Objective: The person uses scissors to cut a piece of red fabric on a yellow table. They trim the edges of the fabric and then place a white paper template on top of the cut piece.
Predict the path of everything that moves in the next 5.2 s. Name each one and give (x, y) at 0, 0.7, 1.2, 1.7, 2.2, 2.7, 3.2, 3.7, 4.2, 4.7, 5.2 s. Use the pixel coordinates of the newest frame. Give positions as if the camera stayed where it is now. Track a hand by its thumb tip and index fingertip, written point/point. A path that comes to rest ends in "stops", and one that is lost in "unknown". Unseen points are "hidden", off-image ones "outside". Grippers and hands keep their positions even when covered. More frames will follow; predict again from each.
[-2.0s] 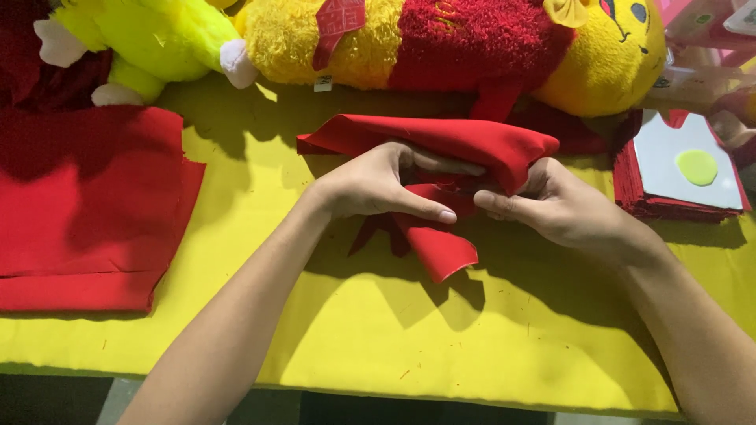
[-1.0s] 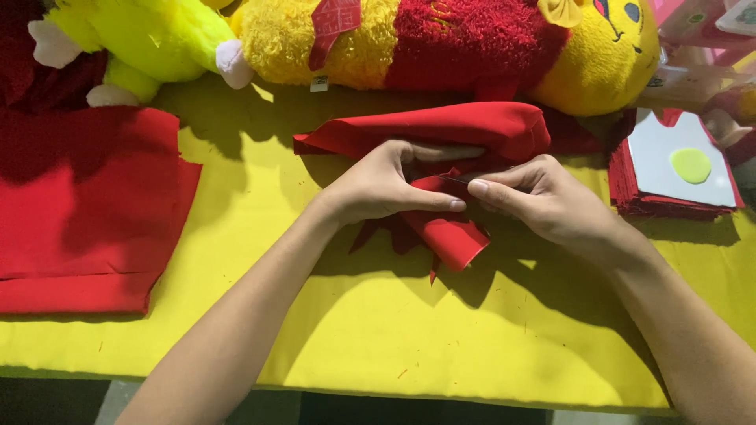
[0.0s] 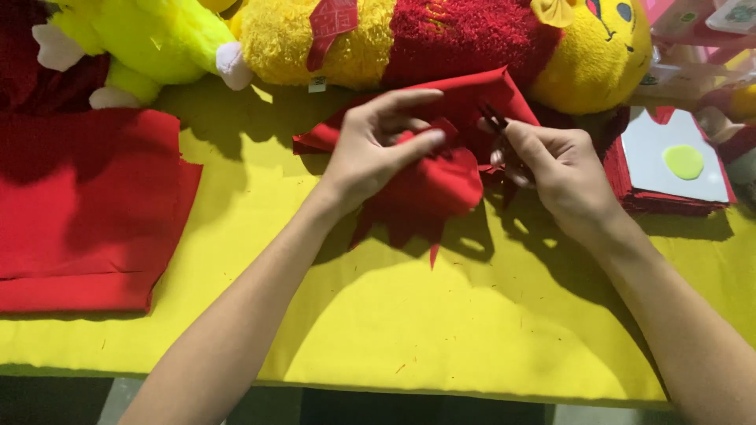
small thread scissors: (497, 124) (524, 137) (508, 149) (527, 125) (518, 138) (533, 182) (512, 191) (508, 192) (498, 186) (489, 203) (486, 205)
shirt-shaped red fabric cutout: (431, 183) (449, 139) (473, 199) (457, 150) (461, 191) (453, 173) (447, 173) (440, 180) (431, 171) (441, 184) (440, 188)
left hand: (447, 138)/(438, 87) (429, 118)/(428, 73) (452, 187)/(466, 128) (440, 159)/(433, 118) (455, 197)/(462, 179) (449, 181)/(458, 159) (440, 178)/(443, 150) (444, 182)/(448, 163) (442, 179)/(439, 149) (453, 200)/(454, 155) (451, 201)/(456, 153)
right hand: (511, 129)/(493, 147) (481, 156)/(489, 137) (493, 164)/(483, 158) (490, 143)/(494, 124) (489, 151)/(488, 130) (492, 184)/(507, 182) (476, 202)/(488, 190) (481, 205)/(486, 191) (511, 182)/(483, 188) (499, 205)/(502, 235) (496, 207)/(492, 232)

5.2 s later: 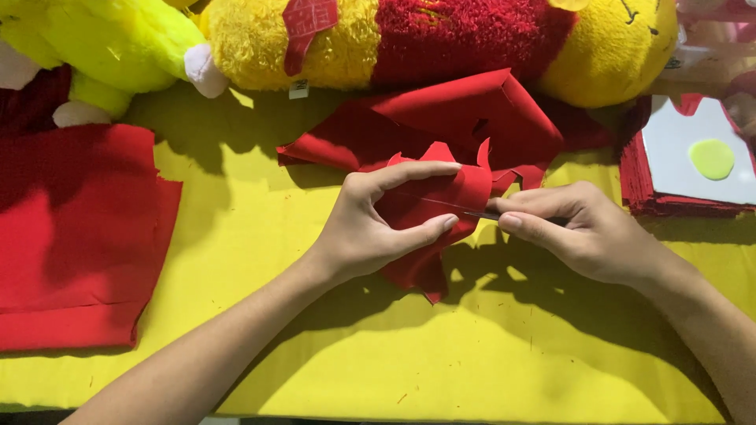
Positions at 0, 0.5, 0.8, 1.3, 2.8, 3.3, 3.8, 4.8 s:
right hand: (503, 221)/(499, 245) (503, 219)/(488, 239) (504, 220)/(480, 232) (501, 224)/(504, 247) (509, 221)/(485, 212) (505, 222)/(495, 240) (501, 221)/(514, 248) (497, 222)/(526, 249)

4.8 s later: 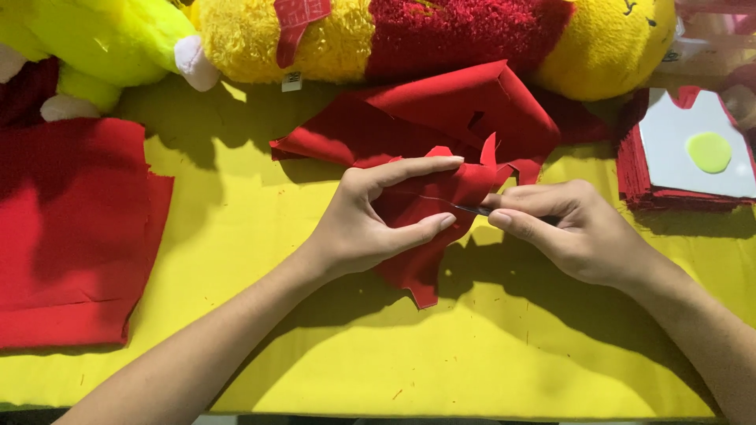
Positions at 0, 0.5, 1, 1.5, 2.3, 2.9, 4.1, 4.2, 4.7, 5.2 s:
small thread scissors: (483, 211) (482, 212) (477, 212) (474, 213) (473, 213) (464, 217) (464, 217) (461, 216) (473, 197) (473, 198)
left hand: (449, 221)/(456, 161) (453, 224)/(459, 163) (454, 225)/(458, 163) (452, 226)/(459, 166) (454, 228)/(462, 167) (460, 230)/(469, 170) (462, 230)/(468, 172) (463, 234)/(471, 172) (452, 206)/(458, 134) (449, 210)/(457, 162)
right hand: (493, 217)/(522, 243) (492, 217)/(518, 241) (488, 215)/(514, 242) (487, 216)/(501, 242) (485, 218)/(502, 244) (478, 222)/(523, 246) (476, 222)/(515, 247) (475, 221)/(510, 250) (484, 207)/(525, 241) (484, 206)/(531, 238)

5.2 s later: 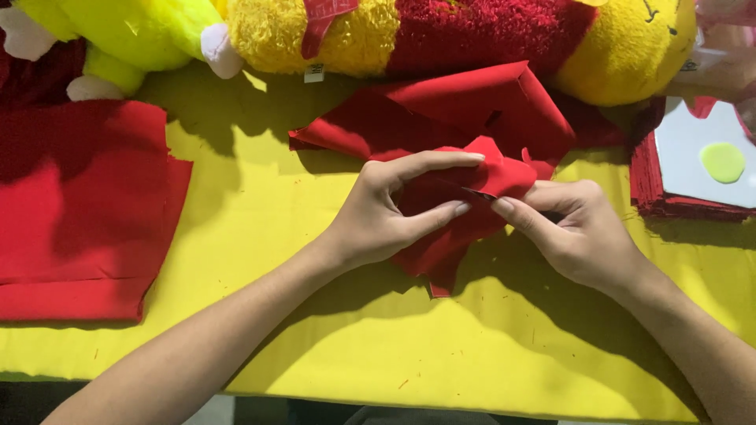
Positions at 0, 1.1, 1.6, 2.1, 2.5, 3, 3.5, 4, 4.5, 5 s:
small thread scissors: (487, 197) (486, 207) (482, 207) (479, 209) (478, 209) (477, 210) (475, 213) stops
shirt-shaped red fabric cutout: (458, 194) (462, 200) (462, 201) (464, 204) (465, 205) (465, 209) (467, 213) (468, 215) stops
left hand: (464, 206)/(476, 159) (469, 217)/(480, 151) (469, 220)/(480, 151) (473, 223)/(483, 153) (474, 225)/(486, 156) (476, 228)/(488, 160) (478, 237)/(494, 164) (481, 239)/(496, 164) (481, 245)/(502, 169) (484, 250)/(503, 169)
right hand: (498, 205)/(543, 238) (499, 212)/(500, 236) (498, 212)/(490, 234) (493, 215)/(477, 224) (491, 216)/(477, 226) (493, 218)/(483, 236) (490, 219)/(474, 232) (490, 221)/(470, 224) (489, 223)/(485, 242) (485, 223)/(489, 249)

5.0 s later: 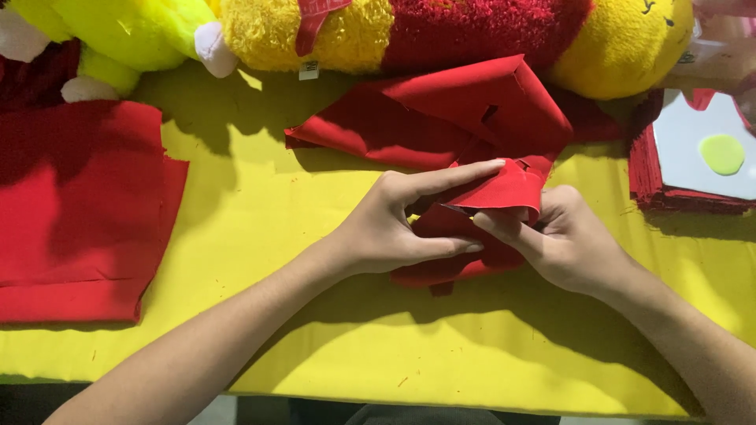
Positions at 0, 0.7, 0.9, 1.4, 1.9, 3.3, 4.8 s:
small thread scissors: (468, 214) (509, 157) (545, 203) stops
shirt-shaped red fabric cutout: (469, 213) (447, 169) (452, 173) (521, 189) (522, 155) (669, 127) outside
white shirt-shaped paper template: (704, 145) (704, 145) (704, 145) (704, 145) (704, 145) (746, 141) (593, 221)
left hand: (482, 246)/(500, 164) (456, 181)/(421, 78) (456, 177)/(403, 73) (416, 145)/(418, 148) (474, 183)/(453, 208) (652, 90)/(643, 71) outside
right hand: (483, 220)/(487, 246) (517, 171)/(507, 150) (518, 174)/(509, 141) (575, 146)/(575, 162) (551, 168)/(554, 153) (689, 187)/(724, 156) (579, 265)/(561, 249)

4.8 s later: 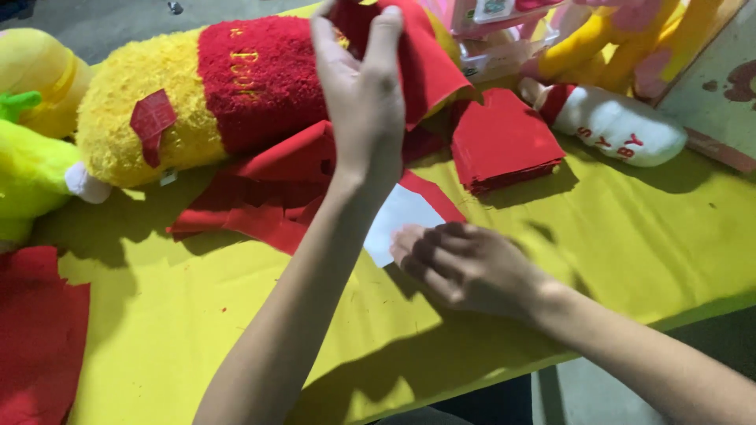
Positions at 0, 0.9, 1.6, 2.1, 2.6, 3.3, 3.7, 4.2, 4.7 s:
shirt-shaped red fabric cutout: (423, 59) (428, 62) (486, 111) (502, 96) (511, 111) (515, 123) (509, 128) (502, 129) (494, 129)
white shirt-shaped paper template: (399, 224) (371, 241) stops
shirt-shaped red fabric cutout: (431, 203) (408, 219) (504, 125) (516, 156) hidden hidden hidden hidden hidden
left hand: (386, 12)/outside (405, 30)/(386, 15) (478, 106)/(469, 66) (473, 98)/(472, 85) (481, 104)/(482, 104) (482, 126)/(476, 123) (485, 133)/(468, 121) (493, 135)/(466, 113) (481, 137)/(480, 121)
right hand: (416, 259)/(396, 252) (412, 194)/(418, 194) (511, 99)/(514, 84) (526, 97)/(524, 67) (538, 74)/(537, 77) (528, 80)/(542, 77) (531, 92)/(524, 80) (524, 99)/(523, 88) (508, 118)/(506, 92)

